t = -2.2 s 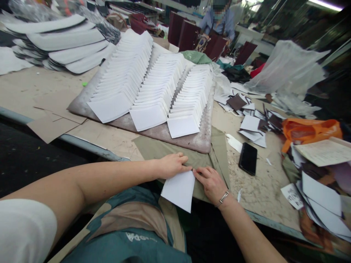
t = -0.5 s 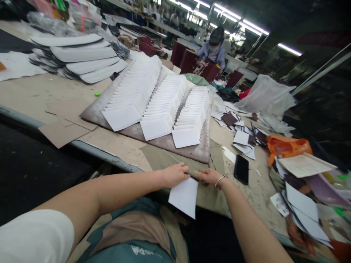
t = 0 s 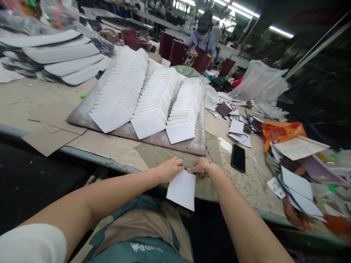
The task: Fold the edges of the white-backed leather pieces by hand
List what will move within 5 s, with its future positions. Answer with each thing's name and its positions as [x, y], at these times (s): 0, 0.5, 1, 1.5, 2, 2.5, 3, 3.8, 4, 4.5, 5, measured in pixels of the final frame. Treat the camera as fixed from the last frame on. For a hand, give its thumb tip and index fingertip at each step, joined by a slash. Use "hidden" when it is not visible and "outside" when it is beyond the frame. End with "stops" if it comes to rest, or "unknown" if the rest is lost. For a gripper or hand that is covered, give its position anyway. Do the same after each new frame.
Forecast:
white-backed brown leather piece: [182, 189] [183, 189] [182, 189] [183, 188] [183, 188] [183, 189] [192, 193] [186, 191] [184, 189] [189, 172] [187, 181]
left hand: [181, 172]/[183, 172] [181, 169]/[180, 172] [180, 168]/[181, 167] [187, 164]/[183, 155] [181, 166]/[185, 153] [183, 168]/[185, 167] [191, 176]/[188, 171] [198, 167]/[189, 171] [198, 166]/[187, 171] [181, 166]/[181, 163] [179, 168]/[181, 168]
right hand: [189, 173]/[198, 173] [189, 171]/[198, 174] [190, 174]/[197, 172] [193, 174]/[199, 175] [194, 175]/[198, 174] [195, 173]/[195, 173] [199, 174]/[196, 173] [196, 171]/[195, 178] [195, 171]/[196, 181] [202, 163]/[200, 172] [189, 170]/[185, 164]

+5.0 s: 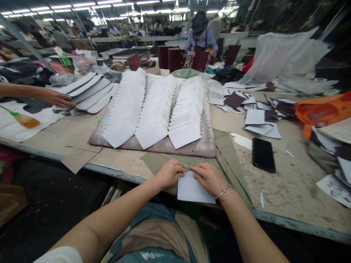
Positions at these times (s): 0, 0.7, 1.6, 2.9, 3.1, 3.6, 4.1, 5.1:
white-backed brown leather piece: [195, 187] [194, 189] [193, 189] [193, 191] [192, 191] [192, 191] stops
left hand: [184, 174]/[187, 174] [181, 175]/[186, 178] [178, 175]/[183, 173] [175, 181]/[183, 177] [173, 181]/[182, 177] [170, 180]/[181, 178] [185, 175]/[190, 174] [184, 182]/[194, 178]
right hand: [196, 175]/[190, 169] [195, 176]/[189, 178] [196, 179]/[186, 177] [197, 179]/[184, 175] [194, 179]/[182, 177] [192, 179]/[183, 178] [196, 178]/[189, 174] [200, 181]/[196, 183]

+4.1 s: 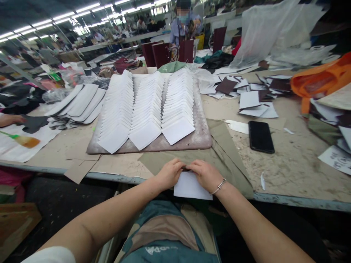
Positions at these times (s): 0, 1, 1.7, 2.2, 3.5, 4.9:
left hand: [182, 169]/[187, 167] [182, 176]/[192, 171] [182, 178]/[190, 171] [184, 178]/[195, 171] [185, 179]/[195, 173] [177, 165]/[181, 160]
right hand: [194, 171]/[186, 168] [198, 173]/[194, 176] [200, 172]/[198, 175] [201, 174]/[197, 175] [200, 166]/[209, 171] [204, 176]/[208, 173]

